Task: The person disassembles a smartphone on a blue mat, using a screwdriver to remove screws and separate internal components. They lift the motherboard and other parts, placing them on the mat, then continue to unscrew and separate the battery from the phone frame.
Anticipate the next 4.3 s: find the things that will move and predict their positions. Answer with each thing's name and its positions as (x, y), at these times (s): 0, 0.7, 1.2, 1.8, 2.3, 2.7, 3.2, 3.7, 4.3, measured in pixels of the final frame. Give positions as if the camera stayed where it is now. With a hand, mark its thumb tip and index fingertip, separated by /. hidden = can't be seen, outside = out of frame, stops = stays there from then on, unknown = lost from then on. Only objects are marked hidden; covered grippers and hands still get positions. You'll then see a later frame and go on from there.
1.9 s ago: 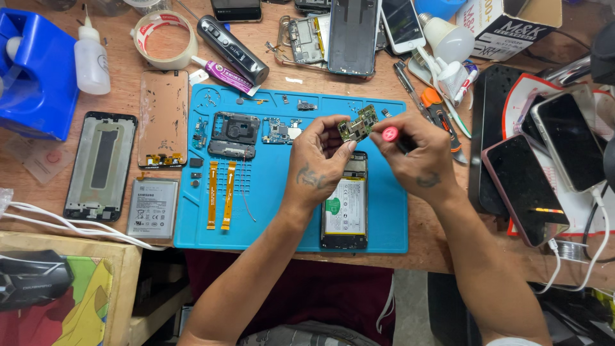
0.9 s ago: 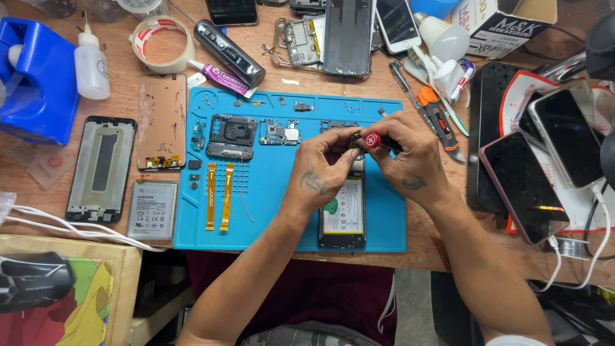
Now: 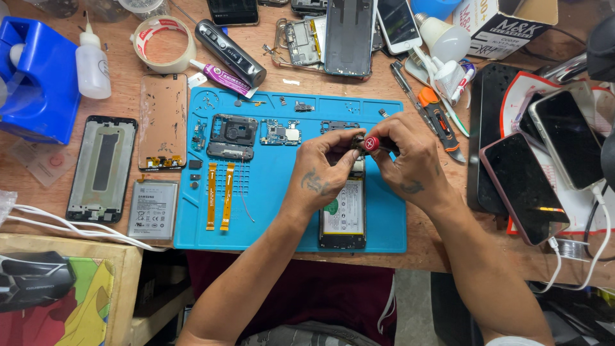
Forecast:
green phone motherboard: (357, 141) (355, 141) (326, 117) (333, 120) (334, 120) stops
red-capped precision screwdriver: (378, 144) (386, 143) (417, 113) (382, 117) (386, 122) (379, 125) (403, 113) (397, 112) (385, 117)
left hand: (358, 152)/(365, 131) (358, 149)/(362, 131) (315, 123)/(312, 107) (322, 128)/(321, 113) (323, 128)/(323, 113) (326, 127)/(325, 113) (324, 127)/(322, 110) (326, 126)/(326, 111) (329, 127)/(327, 111)
right hand: (370, 145)/(371, 137) (366, 142)/(375, 132) (402, 109)/(406, 107) (383, 117)/(384, 101) (378, 111)/(390, 98) (367, 115)/(379, 100) (390, 100)/(397, 89) (386, 102)/(397, 89) (375, 103)/(386, 89)

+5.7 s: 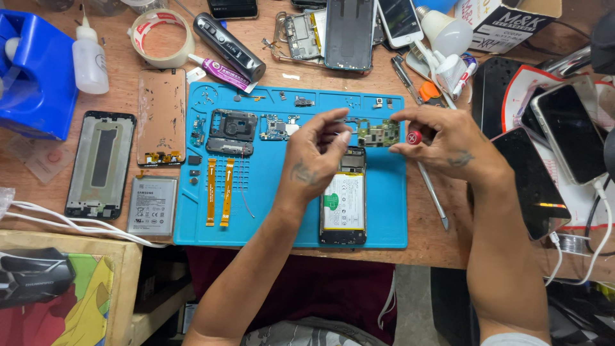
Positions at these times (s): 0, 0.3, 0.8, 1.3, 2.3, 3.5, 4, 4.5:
red-capped precision screwdriver: (415, 136) (418, 133) (416, 138) (404, 149) (379, 172) (373, 196) (374, 172) (368, 182)
opened phone frame with white battery: (343, 197) (343, 197) (343, 197) (343, 197) (347, 203) (346, 213) (329, 167) (330, 203)
left hand: (347, 134)/(347, 112) (331, 121)/(332, 107) (322, 118)/(326, 106) (328, 213)/(329, 201) (340, 225)/(331, 187) (346, 218)/(344, 199) (320, 176)/(320, 159) (314, 216)/(301, 185)
right hand: (393, 153)/(395, 117) (402, 146)/(405, 112) (421, 146)/(407, 114) (407, 151)/(397, 141) (375, 184)/(373, 173) (368, 218)/(371, 201) (358, 189)/(355, 176) (362, 203)/(360, 195)

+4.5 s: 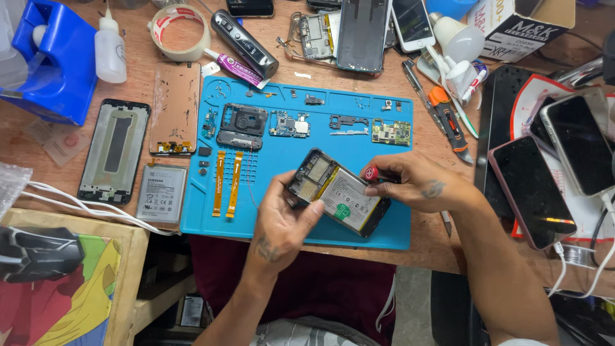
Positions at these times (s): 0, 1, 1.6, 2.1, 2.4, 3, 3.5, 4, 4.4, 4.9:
red-capped precision screwdriver: (376, 175) (383, 157) (407, 139) (406, 148) (409, 146) (404, 149) (400, 152) (398, 152) (401, 149) (410, 148)
left hand: (322, 200)/(311, 172) (332, 224)/(298, 167) (356, 216)/(339, 158) (369, 210)/(357, 169) (373, 205)/(362, 158) stops
right hand: (369, 194)/(367, 187) (377, 165)/(373, 161) (389, 154)/(397, 132) (387, 153)/(408, 122) (386, 151)/(409, 119) (379, 159)/(407, 125) (382, 163)/(399, 133) (380, 169)/(404, 131) (378, 167)/(410, 127) (378, 163)/(418, 111)

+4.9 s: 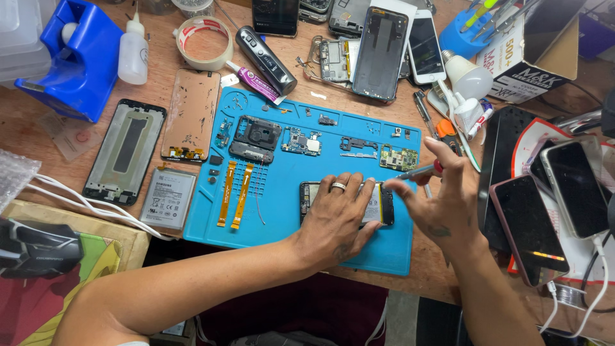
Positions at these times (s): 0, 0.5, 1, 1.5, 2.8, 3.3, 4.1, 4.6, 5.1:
red-capped precision screwdriver: (419, 173) (425, 169) (419, 170) (430, 168) (454, 165) (429, 169) (421, 172) stops
left hand: (377, 227)/(368, 180) (376, 214)/(366, 185) (374, 211)/(367, 184) (373, 209)/(368, 184) (347, 120)/(358, 113) (381, 231)/(379, 180) (374, 232)/(369, 183) stops
right hand: (386, 184)/(430, 138) (405, 171)/(429, 139) (391, 184)/(428, 142) (407, 174)/(440, 142) (420, 169)/(467, 134) (410, 171)/(437, 136) (398, 174)/(427, 145) (396, 186)/(417, 160) (404, 183)/(424, 145)

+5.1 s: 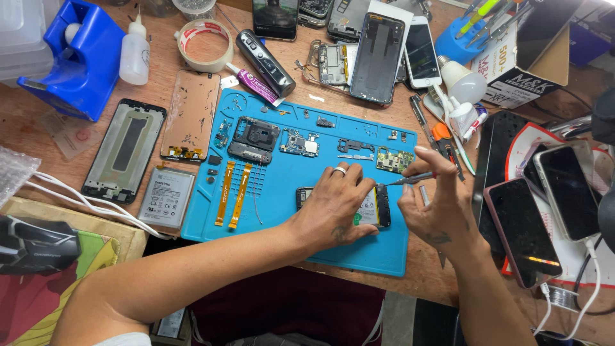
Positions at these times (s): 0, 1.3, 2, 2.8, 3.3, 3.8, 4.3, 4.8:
red-capped precision screwdriver: (416, 178) (424, 176) (429, 175) (432, 177) (427, 182) (431, 180) (431, 179) (437, 175)
left hand: (372, 236)/(366, 188) (374, 236)/(367, 188) (374, 236)/(366, 188) (381, 218)/(368, 183) (375, 198)/(370, 192) (366, 184)/(363, 182) (352, 124)/(353, 121) (346, 117)/(352, 117)
right hand: (400, 187)/(420, 150) (411, 178)/(431, 144) (409, 172)/(438, 140) (407, 175)/(446, 145) (397, 184)/(438, 152) (402, 180)/(447, 151) (404, 177)/(445, 148) (410, 173)/(449, 143)

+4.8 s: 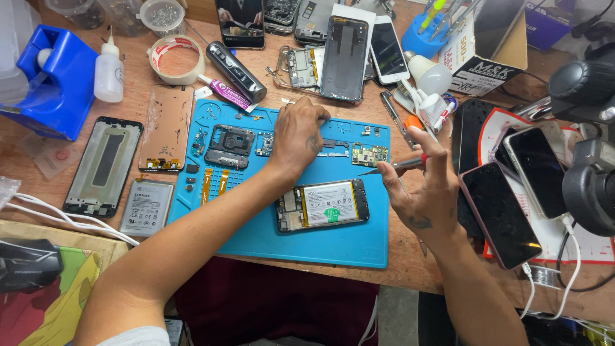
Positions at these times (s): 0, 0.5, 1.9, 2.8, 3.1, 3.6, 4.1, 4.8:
red-capped precision screwdriver: (406, 164) (399, 167) (383, 175) (381, 177) (389, 175) (385, 174) (383, 174) (398, 171)
left hand: (320, 117)/(326, 117) (339, 174)/(340, 159) (347, 230)/(344, 184) stops
right hand: (381, 165)/(412, 132) (377, 167)/(401, 133) (358, 189)/(384, 153) (368, 189)/(378, 156) (368, 174)/(389, 145) (372, 178)/(383, 148) (369, 184)/(380, 150) (372, 172)/(400, 141)

